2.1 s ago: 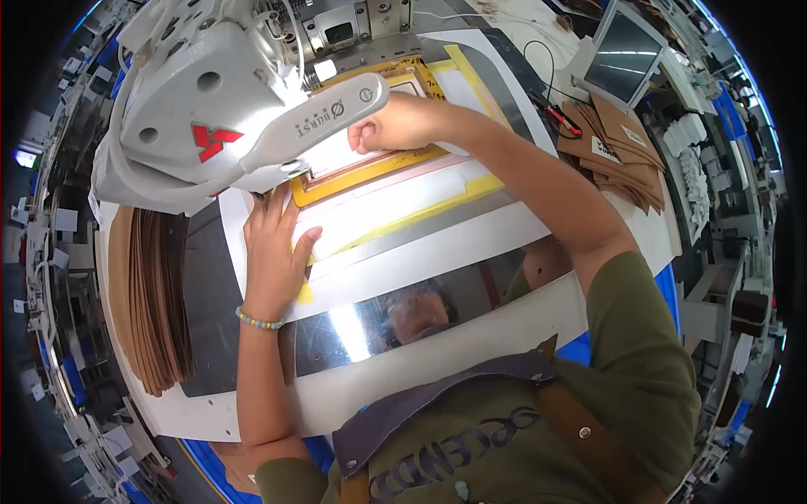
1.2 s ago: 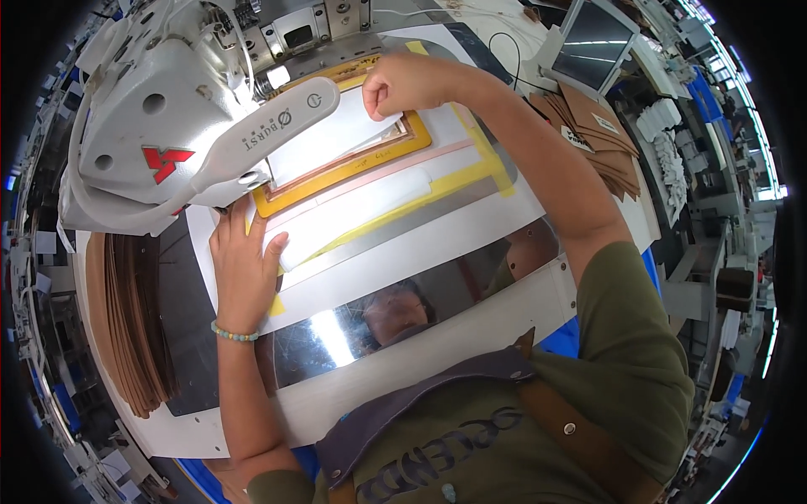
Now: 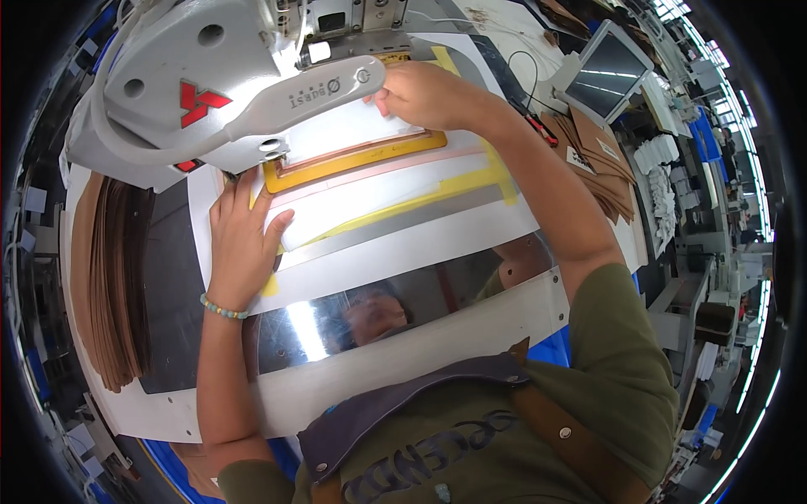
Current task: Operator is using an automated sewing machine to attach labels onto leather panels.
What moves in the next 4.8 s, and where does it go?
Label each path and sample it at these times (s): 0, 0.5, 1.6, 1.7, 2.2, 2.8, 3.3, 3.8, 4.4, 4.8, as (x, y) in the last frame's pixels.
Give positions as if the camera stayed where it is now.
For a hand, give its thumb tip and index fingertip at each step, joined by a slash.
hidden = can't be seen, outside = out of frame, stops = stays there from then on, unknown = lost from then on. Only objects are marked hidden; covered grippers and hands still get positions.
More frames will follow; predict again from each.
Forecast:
white backing strip: (338, 139) (389, 115) (341, 136) (338, 138) (352, 134) (352, 134) hidden hidden hidden hidden
large brown leather panel: hidden hidden (46, 209) (44, 189) (174, 248) (189, 233) (340, 130) (372, 116) (342, 129) (333, 132)
left hand: (287, 213)/(272, 180) (296, 207)/(277, 173) (47, 234)/(42, 232) (71, 230)/(64, 218) (219, 279)/(215, 257) (162, 334)/(156, 315) (227, 220)/(239, 188) (245, 229)/(243, 189) (250, 231)/(244, 197) (249, 235)/(238, 197)
right hand: (390, 96)/(383, 101) (320, 143)/(301, 145) (398, 141)/(385, 140) (396, 143)/(385, 141) (299, 233)/(287, 230) (293, 223)/(296, 223) (459, 167)/(459, 164) (455, 182)/(461, 143) (467, 178)/(472, 135) (468, 177)/(463, 141)

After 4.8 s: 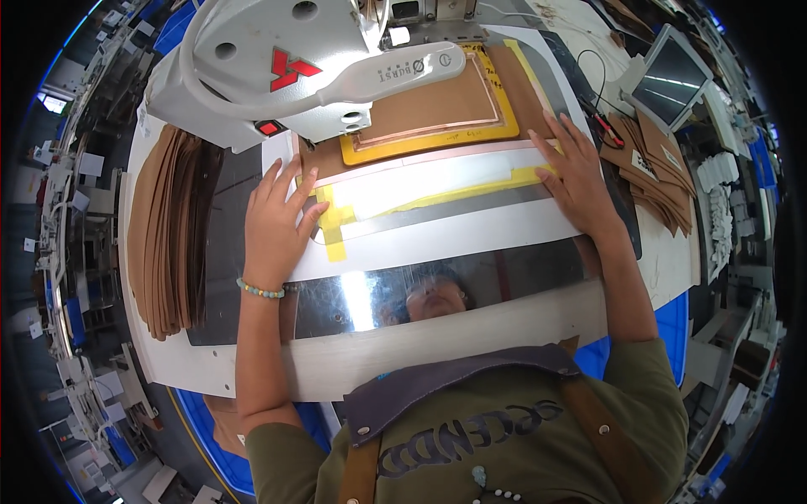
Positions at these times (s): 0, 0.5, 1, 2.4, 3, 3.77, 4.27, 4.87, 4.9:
large brown leather panel: (411, 111) (433, 104) (430, 102) (499, 105) stops
brown leather pocket piece with white label: (663, 151) (663, 151) (663, 151) (665, 152) (584, 74) (390, 105) (383, 107) (411, 98) (412, 98)
left hand: (319, 204)/(311, 168) (306, 204)/(307, 174) (296, 202)/(301, 170) (486, 503)/outside (474, 362)/(555, 370) (305, 147)/(306, 133) (320, 130)/(332, 111) (307, 133)/(311, 116) (307, 133)/(312, 115)
right hand: (537, 171)/(534, 135) (531, 171)/(530, 137) (532, 161)/(535, 128) (671, 129)/(669, 120) (582, 84)/(580, 82) (411, 100)/(402, 103) (402, 98)/(396, 101) (385, 137)/(353, 149) (384, 137)/(353, 149)

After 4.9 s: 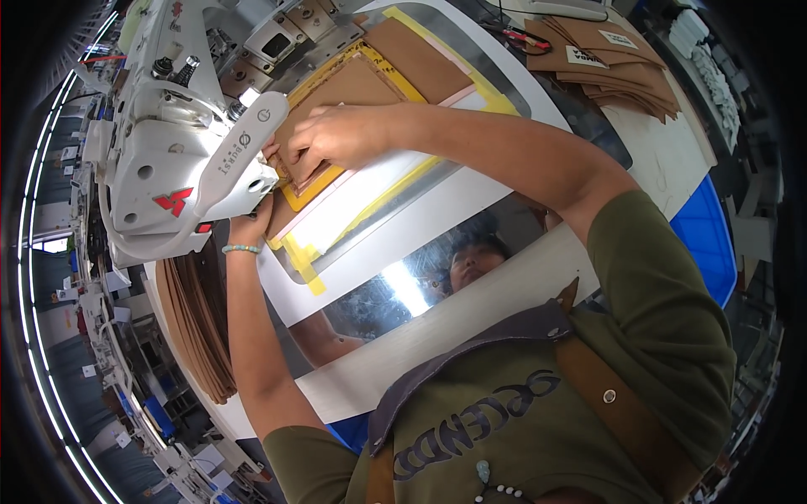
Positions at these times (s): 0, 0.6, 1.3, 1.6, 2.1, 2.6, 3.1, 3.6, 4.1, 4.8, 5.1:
brown leather pocket piece with white label: (338, 111) (337, 107) (340, 114) (347, 136) (355, 175) (363, 179) (354, 184) (341, 191) (325, 206) (283, 250) (265, 267)
left hand: (269, 186)/(266, 169) (273, 175)/(268, 162) (273, 171)/(272, 160) (262, 189)/(258, 176) (280, 244)/(283, 230) (333, 219)/(333, 186) (343, 216)/(337, 183) (341, 217)/(331, 185) (349, 206)/(336, 175) (346, 210)/(333, 181) (332, 212)/(319, 186)
right hand: (323, 165)/(302, 188) (323, 161)/(305, 180) (321, 165)/(304, 180) (320, 158)/(303, 166) (332, 179)/(318, 187) (438, 124)/(416, 114) (432, 123)/(398, 111) (428, 126)/(402, 116) (407, 142)/(381, 131) (365, 174)/(348, 163) (387, 170)/(369, 155)

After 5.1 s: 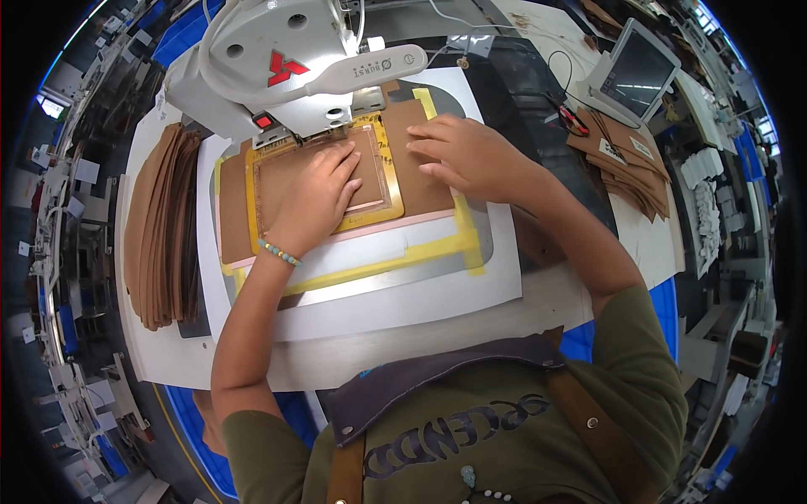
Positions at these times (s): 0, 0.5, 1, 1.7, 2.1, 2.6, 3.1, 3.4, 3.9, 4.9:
large brown leather panel: (318, 179) (318, 179) (318, 179) (318, 179) (318, 179) (318, 179) (318, 179) (318, 179) (318, 179) (290, 157)
brown leather pocket piece with white label: (315, 181) (295, 192) (285, 184) (282, 181) (282, 166) (289, 146) (294, 154) (294, 154) (294, 154) (288, 156)
left hand: (357, 183)/(356, 156) (326, 184)/(332, 159) (328, 232)/(341, 199) (334, 226)/(348, 192) (335, 207)/(345, 170) (335, 177)/(335, 146) (239, 173)/(239, 154) (213, 183)/(210, 166) (240, 175)/(237, 152) (196, 169)/(201, 145)
right hand: (428, 168)/(416, 149) (445, 177)/(428, 162) (369, 178)/(348, 163) (396, 169)/(375, 157) (442, 128)/(429, 117) (446, 133)/(432, 125) (678, 459)/(652, 497) outside outside (442, 305)/(403, 301)

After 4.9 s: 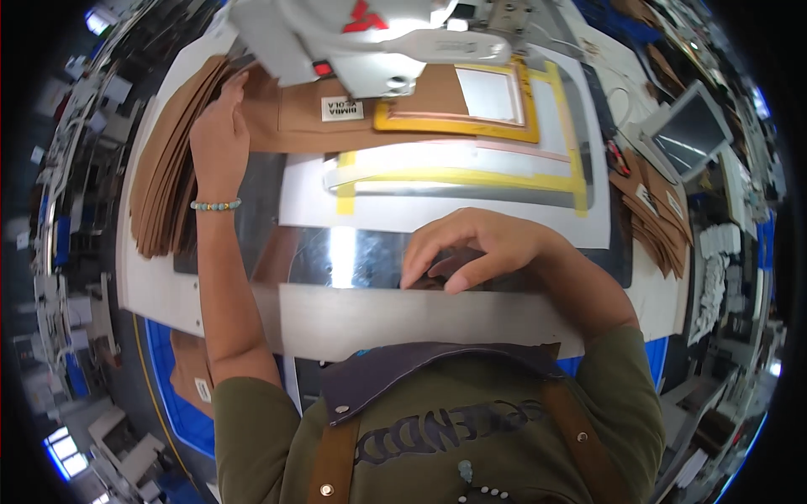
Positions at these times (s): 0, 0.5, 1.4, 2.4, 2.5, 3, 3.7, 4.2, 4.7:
white backing strip: hidden (265, 267) (272, 249) (465, 84) (454, 76) (417, 106) (432, 107) (448, 109) (447, 110)
large brown leather panel: (343, 111) (169, 326) (187, 373) stops
brown leather pocket piece with white label: (343, 108) (176, 338) (192, 384) stops
left hand: (235, 103)/(246, 79) (161, 406)/(139, 396) (241, 224)/(230, 214) unknown
right hand: (458, 302)/(419, 288) (468, 296)/(426, 285) (448, 293)/(413, 281) (504, 94)/(504, 91) (473, 85)/(470, 80) (431, 118)/(430, 110) (457, 115)/(458, 107) (497, 112)/(485, 109) (507, 123)/(492, 115)

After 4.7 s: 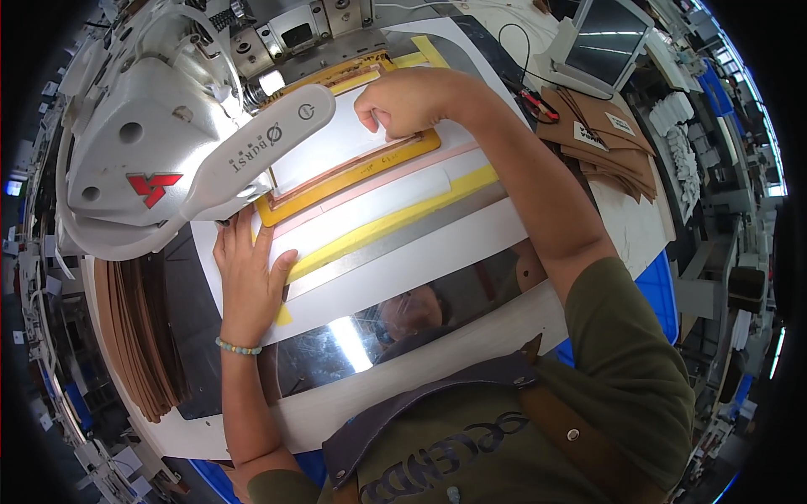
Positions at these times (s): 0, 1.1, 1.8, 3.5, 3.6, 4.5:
white backing strip: (330, 154) (353, 140) (355, 139) (335, 155) (335, 155) hidden
large brown leather panel: hidden (119, 320) (108, 324) (194, 284) (195, 279) (335, 144)
left hand: (293, 251)/(269, 214) (298, 244)/(275, 205) (111, 260)/(104, 252) (229, 313)/(224, 299) (209, 338)/(204, 327) (244, 249)/(252, 220)
right hand: (400, 131)/(381, 130) (293, 162)/(291, 176) (412, 90)/(392, 88) (303, 258)/(289, 255) (293, 258)/(293, 257) (461, 149)/(461, 150)

